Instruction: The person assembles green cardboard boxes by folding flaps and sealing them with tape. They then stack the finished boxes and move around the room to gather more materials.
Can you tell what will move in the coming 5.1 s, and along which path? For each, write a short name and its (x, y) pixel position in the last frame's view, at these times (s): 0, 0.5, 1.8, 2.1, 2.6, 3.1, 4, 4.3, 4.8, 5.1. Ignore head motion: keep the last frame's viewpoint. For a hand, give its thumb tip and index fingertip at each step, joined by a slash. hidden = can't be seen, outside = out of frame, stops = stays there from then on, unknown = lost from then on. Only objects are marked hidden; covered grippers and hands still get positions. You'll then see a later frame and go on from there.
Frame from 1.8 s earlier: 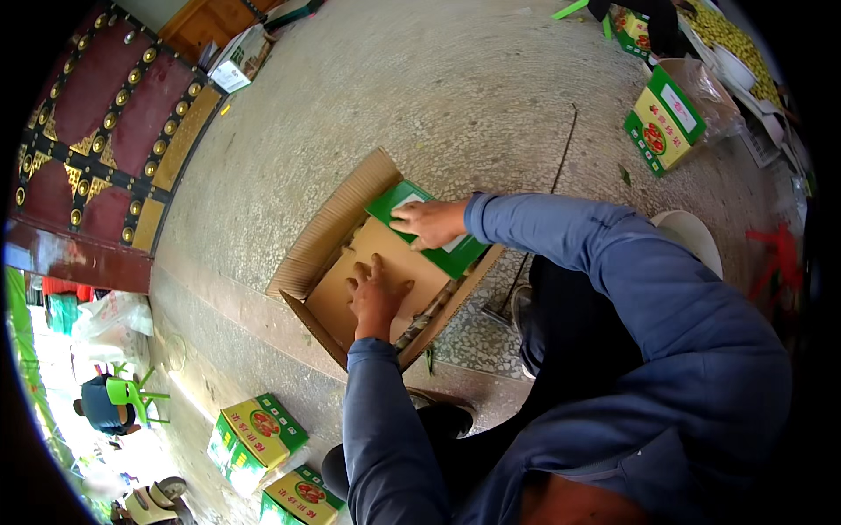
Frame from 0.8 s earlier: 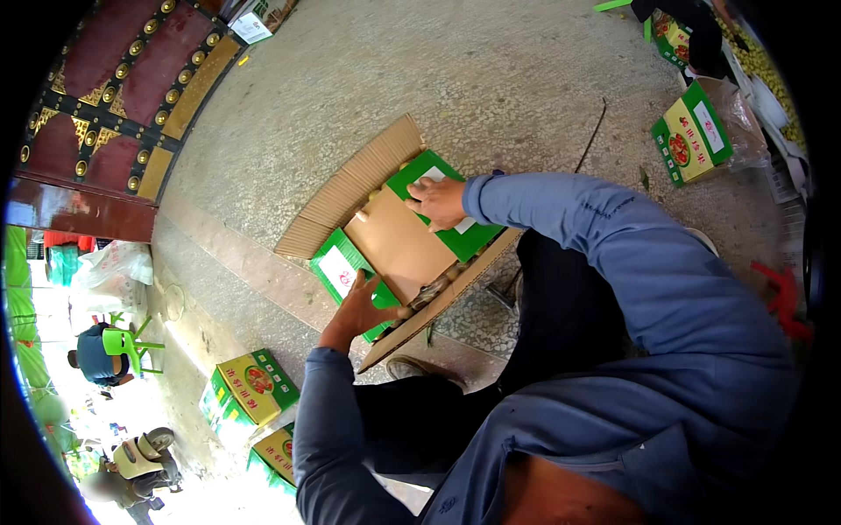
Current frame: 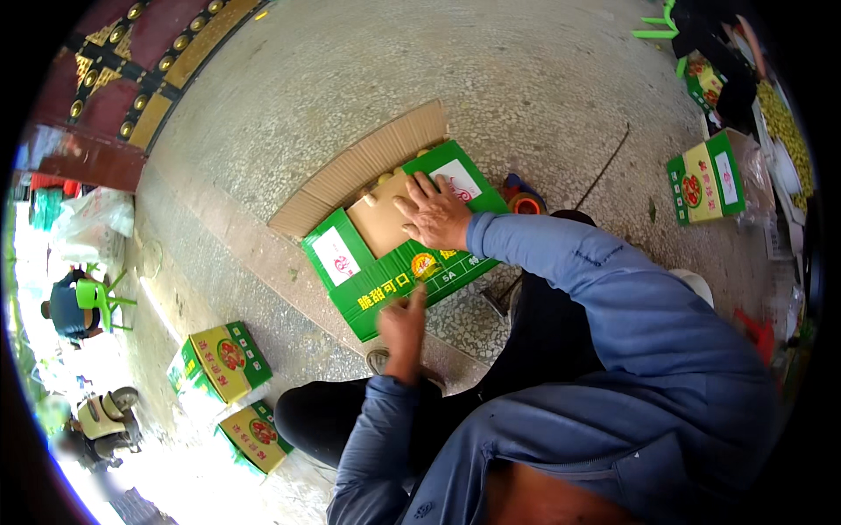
green cardboard fruit box: (398, 234) (406, 217) (389, 259) (405, 259) (388, 245) (395, 252) (383, 256) (396, 261) stops
left hand: (429, 293)/(406, 299) (398, 269)/(404, 274) (315, 253)/(312, 245) (328, 231)/(322, 227) (324, 269)/(345, 264) (342, 257)/(340, 248) (333, 241)/(337, 237) (324, 222)/(324, 216) (369, 211)/(357, 185) (359, 206)/(359, 189)
right hand: (407, 228)/(401, 197) (420, 121)/(410, 112) (340, 172)/(340, 165) (357, 169)/(362, 159) (406, 198)/(399, 188) (400, 217)/(397, 184) (375, 202)/(393, 177) (385, 212)/(397, 183) (375, 208)/(393, 176) (510, 188)/(519, 171)

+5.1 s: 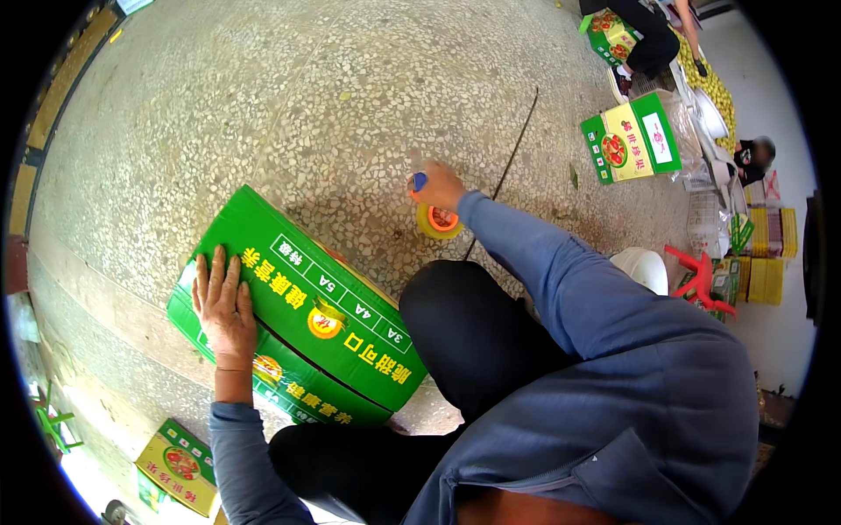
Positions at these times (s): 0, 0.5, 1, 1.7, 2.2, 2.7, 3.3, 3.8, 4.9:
green cardboard fruit box: (300, 315) (298, 308) (311, 309) (310, 297) (310, 297) (310, 297) (293, 314) (294, 312) (280, 326)
blue and orange tape dispenser: (435, 210) (334, 197) (244, 362) (237, 376) (228, 400) (236, 386) (291, 288) (375, 209) (206, 440)
left hand: (240, 282)/(233, 257) (241, 281)/(236, 255) (197, 297)/(209, 286) (227, 367)/(241, 367) (248, 381)/(260, 384) (185, 306)/(190, 308) (300, 242)/(294, 240) (297, 239)/(299, 228) (205, 346)/(191, 337)
right hand: (420, 190)/(426, 166) (353, 180)/(347, 156) (308, 330)/(235, 334) (307, 323)/(230, 344) (268, 360)/(234, 376) (271, 366)/(240, 371) (346, 257)/(297, 282) (419, 189)/(376, 203) (255, 398)/(198, 392)

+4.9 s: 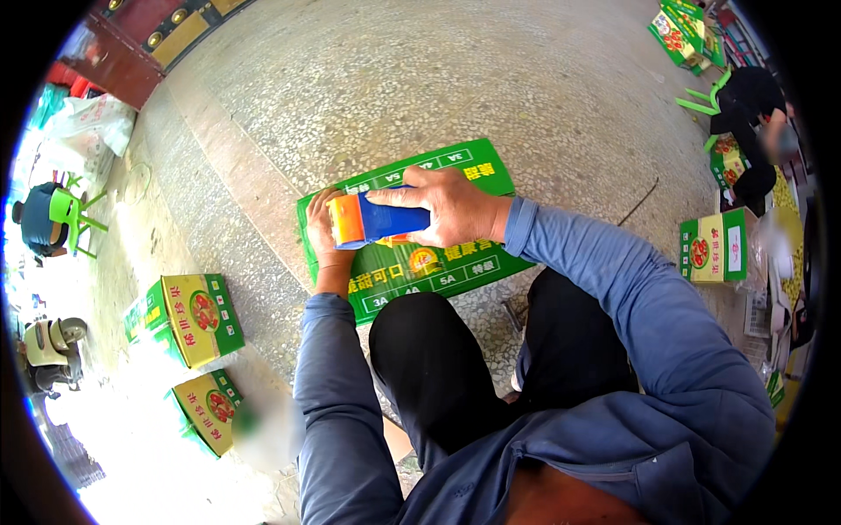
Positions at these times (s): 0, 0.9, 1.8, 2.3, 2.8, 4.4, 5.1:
green cardboard fruit box: (418, 234) (411, 231) (411, 231) (411, 231) (400, 230) (443, 218) (441, 225)
blue and orange tape dispenser: (374, 218) (360, 229) (321, 259) (323, 264) (468, 198) (551, 199) (550, 217)
left hand: (351, 208)/(345, 193) (325, 221)/(342, 236) (332, 260)/(340, 273) (291, 240)/(308, 245) (281, 224)/(287, 230) (509, 195)/(495, 162) (507, 187)/(499, 164)
right hand: (407, 240)/(375, 199) (401, 239)/(353, 214) (350, 247)/(329, 245) (338, 259)/(337, 252) (496, 203)/(475, 199) (563, 207)/(542, 197) (559, 221)/(559, 202)

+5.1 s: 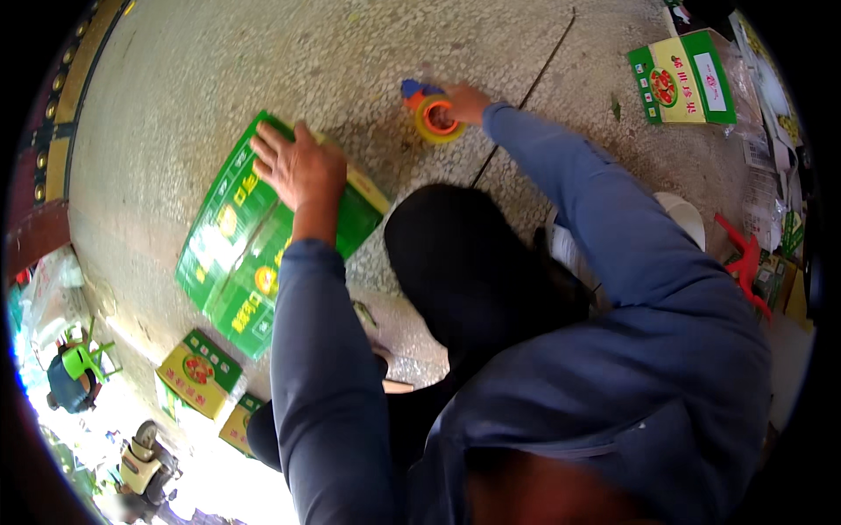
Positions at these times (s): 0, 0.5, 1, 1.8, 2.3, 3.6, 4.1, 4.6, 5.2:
green cardboard fruit box: (269, 236) (281, 260) stops
blue and orange tape dispenser: (434, 113) (421, 101) stops
black marker pen: hidden hidden (524, 232) (344, 378) (326, 238) (223, 284) (231, 305) (227, 296) (233, 302)
black marker cap: hidden hidden hidden (316, 342) hidden hidden (186, 450) stops
left hand: (320, 142)/(298, 124) (169, 320)/(176, 308) (218, 393)/(221, 383) (344, 344)/(307, 336) (265, 311)/(272, 324) (181, 433)/(178, 419) stops
right hand: (448, 111)/(441, 88) (493, 190)/(499, 192) (497, 257)/(501, 255) (356, 386)/(336, 373) (307, 221)/(324, 240) (223, 306)/(225, 295) (235, 324)/(236, 315) (228, 311)/(231, 304) (232, 314)/(235, 309)

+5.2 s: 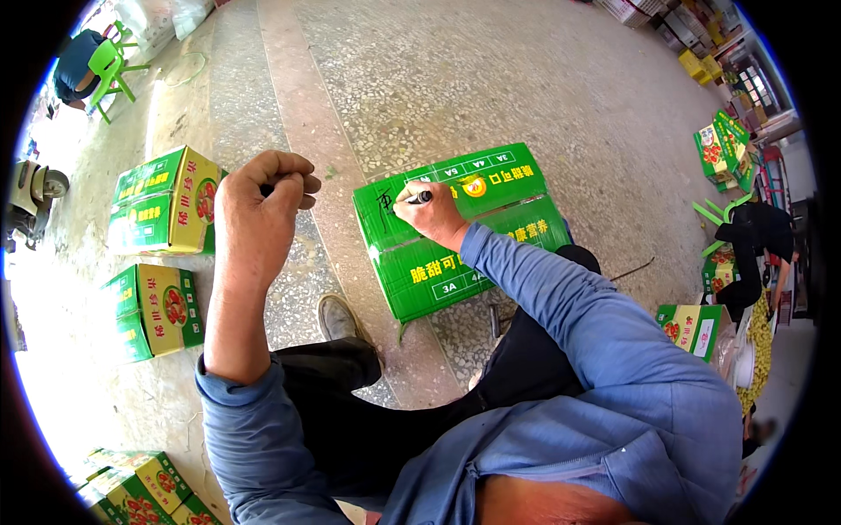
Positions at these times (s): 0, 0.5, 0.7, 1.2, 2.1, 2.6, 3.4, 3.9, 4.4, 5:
black marker pen: (417, 198) (444, 162) (438, 173) (436, 190) (555, 159) (575, 218) (627, 263) (616, 291) (620, 305) (594, 313)
black marker cap: (267, 190) (270, 187) (272, 186) (291, 188) (300, 178) (315, 166) (505, 261) (558, 301) hidden hidden
left hand: (290, 180)/(309, 171) (296, 177)/(315, 169) (298, 176)/(317, 168) (317, 178)/(332, 173) (330, 169)/(346, 166) (350, 157)/(363, 154) (529, 183)/(533, 237) (597, 256)/(570, 280) (616, 290)/(573, 282) (397, 126)/(424, 150)
right hand: (402, 202)/(407, 203) (422, 171)/(427, 171) (420, 190)/(425, 187) (421, 192)/(425, 195) (537, 162)/(537, 164) (563, 221)/(561, 220) (621, 271)/(605, 257) (593, 309)/(580, 297) (592, 289)/(576, 288) (579, 320)/(589, 311)

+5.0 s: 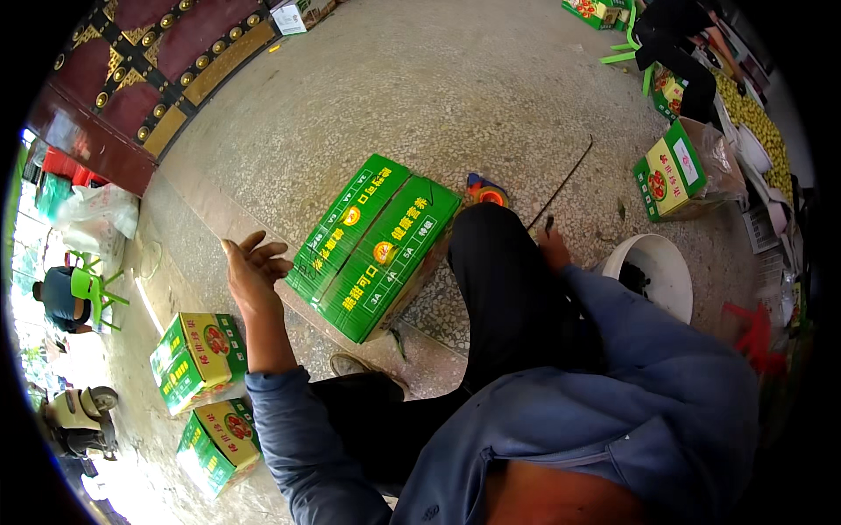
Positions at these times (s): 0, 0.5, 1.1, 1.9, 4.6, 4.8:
green cardboard fruit box: (373, 247) (373, 247) (368, 250) (362, 303) hidden hidden
left hand: (226, 241)/(263, 234) (263, 286)/(281, 293) (315, 303)/(331, 290) (282, 346)/(318, 350) unknown
right hand: (538, 243)/(542, 228) (499, 214)/(506, 212) (409, 172)/(425, 185) (429, 171)/(428, 182) unknown

